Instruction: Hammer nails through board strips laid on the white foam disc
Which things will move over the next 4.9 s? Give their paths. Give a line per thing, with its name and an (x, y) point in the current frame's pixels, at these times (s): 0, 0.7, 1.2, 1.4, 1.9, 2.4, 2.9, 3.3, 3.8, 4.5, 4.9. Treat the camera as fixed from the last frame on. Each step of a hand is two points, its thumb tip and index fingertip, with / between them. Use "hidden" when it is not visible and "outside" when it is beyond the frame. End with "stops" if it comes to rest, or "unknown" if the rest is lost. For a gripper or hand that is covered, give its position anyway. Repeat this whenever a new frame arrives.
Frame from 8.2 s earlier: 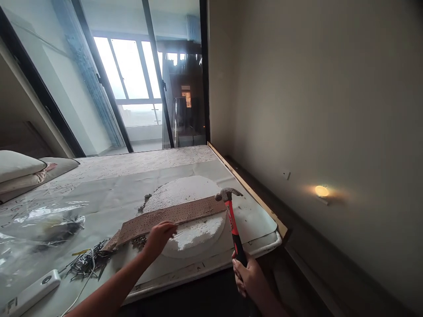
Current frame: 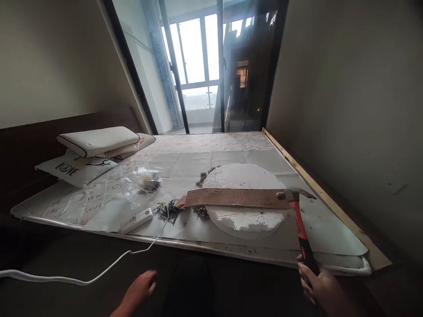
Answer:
red and black claw hammer: (301, 232) (301, 229) (303, 222) (307, 222) (319, 224) (318, 224) (314, 224) (313, 213) (314, 203) (303, 211) (301, 213)
small metal nail: hidden hidden (190, 210) (222, 208) (276, 189) (274, 190) (275, 192) stops
left hand: (168, 254)/(168, 249) (178, 218)/(178, 219) (190, 211)/(190, 213) (222, 209)/(223, 209) (278, 187)/(278, 188) (276, 188)/(275, 189) (277, 189)/(277, 192) (276, 191)/(276, 194) (276, 192)/(276, 194) (275, 193)/(276, 196) (274, 194)/(276, 198)
right hand: (297, 261)/(297, 261) (294, 256)/(295, 255) (298, 248)/(299, 248) (301, 247)/(302, 246) (312, 247)/(312, 249) (312, 248)/(313, 250) (309, 249)/(310, 250) (316, 239)/(314, 239) (321, 232)/(317, 232) (313, 236)/(309, 237) (310, 237)/(306, 237)

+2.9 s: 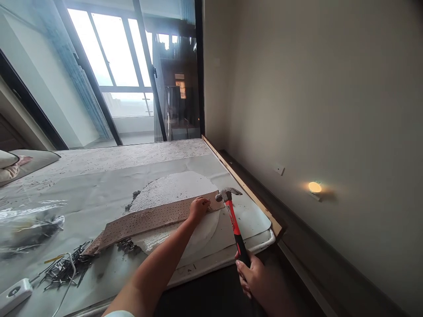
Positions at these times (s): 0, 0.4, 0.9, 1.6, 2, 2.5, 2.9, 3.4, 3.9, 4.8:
red and black claw hammer: (236, 230) (233, 220) (231, 211) (225, 222) (225, 223) (226, 225) (222, 228) (229, 240) (231, 240) (234, 229)
left hand: (210, 202)/(211, 204) (209, 204)/(211, 206) (209, 204)/(211, 207) (209, 206)/(210, 209) (208, 207)/(211, 211) (200, 202)/(204, 203) (200, 204)/(204, 204) (97, 291)/(104, 290) unknown
right hand: (234, 259)/(236, 259) (236, 248)/(236, 246) (238, 240)/(236, 240) (234, 246)/(232, 247) (233, 247)/(231, 247) (233, 250)/(230, 250) (229, 256)/(226, 256) (229, 274)/(231, 272) (230, 273)/(233, 272) (232, 256)/(234, 254)

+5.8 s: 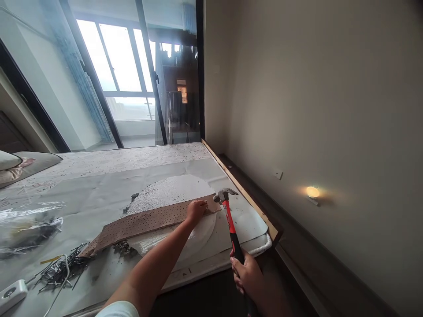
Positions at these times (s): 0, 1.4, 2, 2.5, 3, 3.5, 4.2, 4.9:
red and black claw hammer: (231, 228) (221, 225) (223, 220) (222, 220) (229, 232) (229, 236) (228, 228) (236, 223)
small metal nail: hidden hidden hidden hidden hidden hidden (115, 259) (208, 203)
left hand: (207, 204)/(208, 206) (208, 208)/(209, 211) (207, 209)/(210, 213) (201, 206)/(204, 207) (189, 240)/(193, 243) (65, 306)/(73, 301) (121, 258)/(118, 258) (210, 202)/(208, 205)
right hand: (229, 256)/(231, 256) (229, 251)/(227, 252) (229, 250)/(226, 249) (227, 247)/(224, 247) (226, 261)/(229, 261) (226, 267)/(230, 265) (227, 254)/(230, 252) (233, 248)/(234, 248)

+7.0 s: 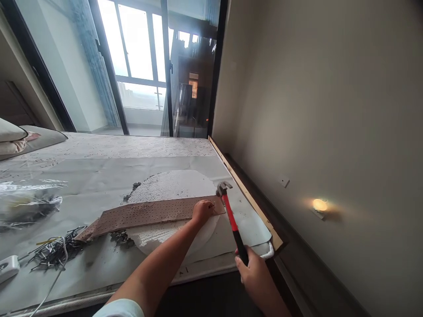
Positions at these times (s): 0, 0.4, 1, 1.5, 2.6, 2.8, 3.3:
red and black claw hammer: (233, 225) (235, 221) (232, 227) (229, 227) (226, 242) (228, 241) (233, 237)
left hand: (213, 206)/(214, 209) (213, 205)/(214, 210) (212, 207)/(213, 211) (204, 200)/(207, 201) (45, 292)/(59, 283) (53, 282)/(51, 285) (64, 268)/(53, 279)
right hand: (238, 253)/(233, 251) (237, 252)/(232, 249) (237, 254)/(232, 252) (234, 256)/(231, 254) (224, 275)/(227, 274) (224, 274)/(227, 272) (229, 264)/(231, 259)

